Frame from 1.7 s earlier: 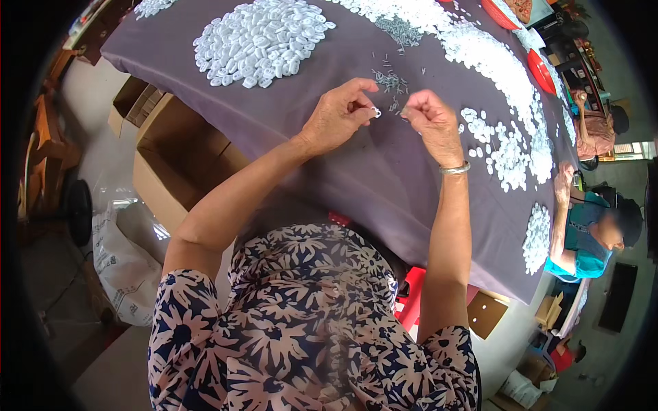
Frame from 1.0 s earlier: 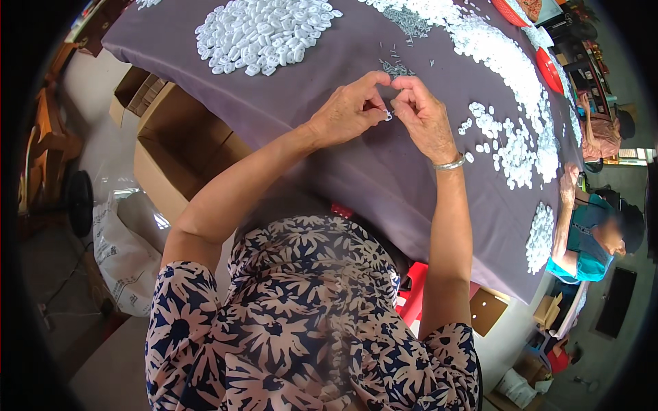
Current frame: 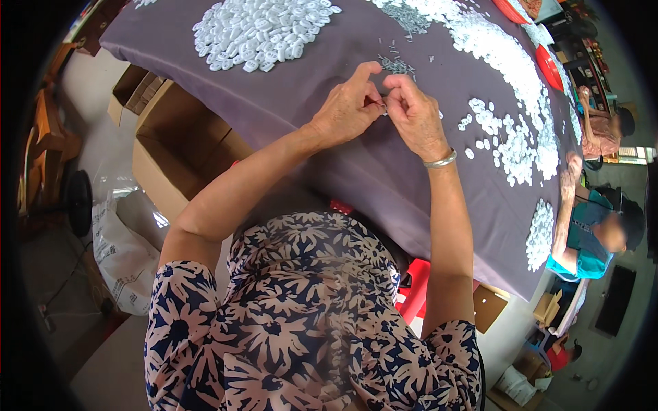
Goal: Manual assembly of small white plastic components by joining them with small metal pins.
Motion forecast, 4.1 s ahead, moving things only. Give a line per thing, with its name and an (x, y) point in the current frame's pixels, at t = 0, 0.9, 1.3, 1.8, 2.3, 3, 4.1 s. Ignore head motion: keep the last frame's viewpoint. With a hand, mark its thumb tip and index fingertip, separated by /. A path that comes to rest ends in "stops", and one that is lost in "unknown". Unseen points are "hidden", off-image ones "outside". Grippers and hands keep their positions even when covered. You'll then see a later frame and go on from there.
white oval plastic shell: (470, 153) (470, 153) (465, 152) (407, 78) (394, 82) (386, 88) (386, 96)
right hand: (390, 97)/(388, 83) (471, 150)/(472, 147) (461, 150)/(467, 149) (405, 79)/(404, 74) (398, 81)/(394, 76) (392, 86)/(388, 82) (384, 102)/(387, 88)

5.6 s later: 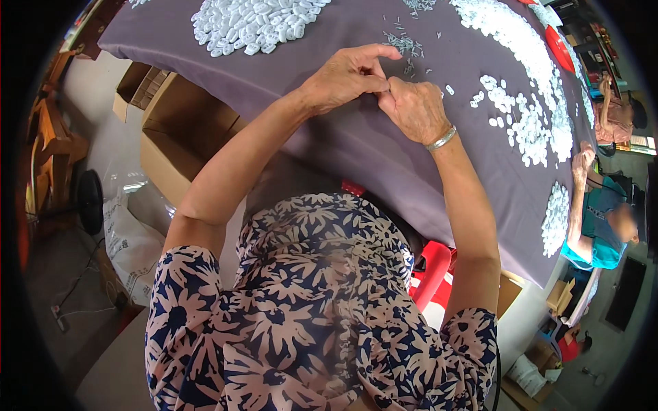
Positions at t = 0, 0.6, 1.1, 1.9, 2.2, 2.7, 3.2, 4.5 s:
small white plastic insert: hidden hidden hidden (473, 96) (463, 96) (391, 73) (384, 69) (391, 77)
left hand: (387, 84)/(399, 61) (294, 3)/outside (341, 13)/(337, 36) (384, 54)/(356, 76) (390, 69)/(384, 70) (387, 77)/(387, 44) (381, 71)/(383, 47) (386, 78)/(389, 52)
right hand: (380, 95)/(397, 96) (380, 90)/(406, 95) (516, 67)/(486, 85) (472, 101)/(478, 101) (464, 95)/(468, 97) (399, 70)/(398, 63) (422, 64)/(422, 57) (402, 65)/(397, 63)

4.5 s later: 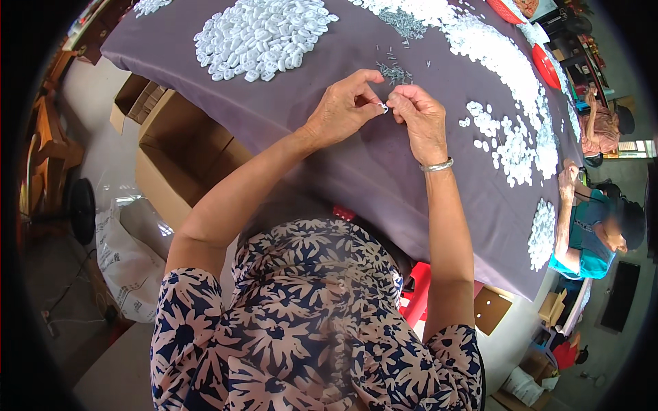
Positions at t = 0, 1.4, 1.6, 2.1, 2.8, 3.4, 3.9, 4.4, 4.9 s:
white oval plastic shell: (477, 144) (477, 144) (477, 144) (477, 144) (477, 144) (477, 144) (467, 145) (395, 94) (386, 96)
left hand: (379, 108)/(382, 82) (376, 101)/(361, 70) (380, 105)/(368, 74) (374, 103)/(370, 79) (376, 104)/(375, 86) (376, 105)/(376, 94) (379, 105)/(378, 84) stops
right hand: (394, 95)/(389, 93) (379, 92)/(384, 94) (388, 92)/(391, 94) (487, 142)/(487, 139) (474, 145)/(479, 144) (480, 134)/(481, 131) (466, 143)/(472, 140) (401, 95)/(398, 90) (396, 94)/(394, 89)

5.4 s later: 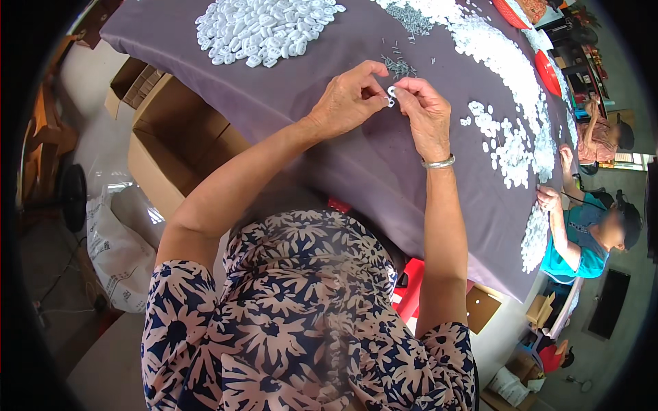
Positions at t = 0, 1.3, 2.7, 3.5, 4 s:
left hand: (383, 99)/(385, 77) (385, 98)/(389, 80) (383, 100)/(402, 86) (333, 28)/(325, 37) (380, 75)/(354, 103)
right hand: (397, 90)/(395, 85) (381, 105)/(391, 94) (376, 110)/(388, 113) (504, 119)/(478, 134) (503, 148)/(499, 162)

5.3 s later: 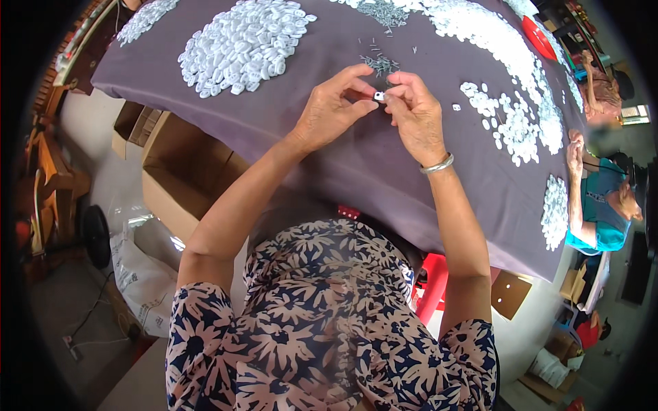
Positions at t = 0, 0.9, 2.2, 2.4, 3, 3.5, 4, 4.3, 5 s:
small white plastic insert: (379, 97) (371, 100) (375, 104) (374, 103) (373, 103) (372, 103) stops
small metal pin: hidden (417, 84) (373, 99) (374, 99) (375, 97) (373, 99) stops
left hand: (369, 102)/(372, 71) (364, 100)/(363, 77) (368, 103)/(368, 73) (368, 103)/(368, 72) (365, 101)/(362, 68) (365, 102)/(363, 69) (358, 99)/(356, 68) (359, 101)/(355, 72) (360, 103)/(357, 75)
right hand: (389, 95)/(388, 81) (419, 84)/(420, 83) (378, 92)/(375, 93) (376, 92)/(374, 93) (377, 90)/(375, 93) (376, 92)/(375, 95) (368, 90)/(369, 92) (400, 81)/(397, 75) (478, 124)/(482, 122)

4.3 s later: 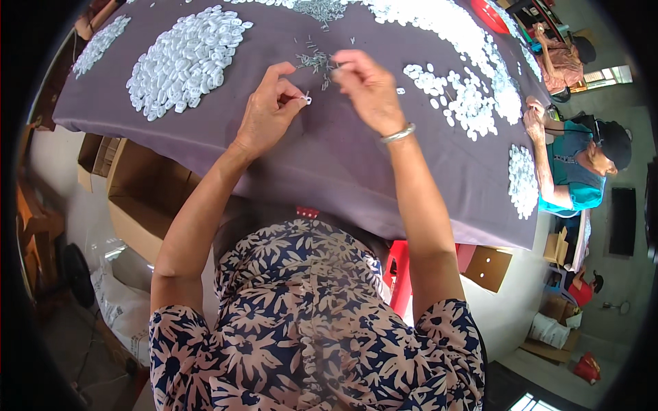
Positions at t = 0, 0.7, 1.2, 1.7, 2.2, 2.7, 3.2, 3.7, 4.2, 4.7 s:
white oval plastic shell: hidden (427, 102) (398, 113) (317, 83) (315, 87) (312, 92) (310, 96) (313, 96) (309, 98) hidden
right hand: (338, 74)/(335, 68) (428, 105)/(432, 102) (398, 112)/(403, 112) (321, 78)/(319, 77) (320, 83)/(318, 83) (315, 88)/(315, 88) (314, 93)/(314, 92) (312, 104)/(314, 92) (308, 104)/(307, 94) (296, 116)/(307, 104)

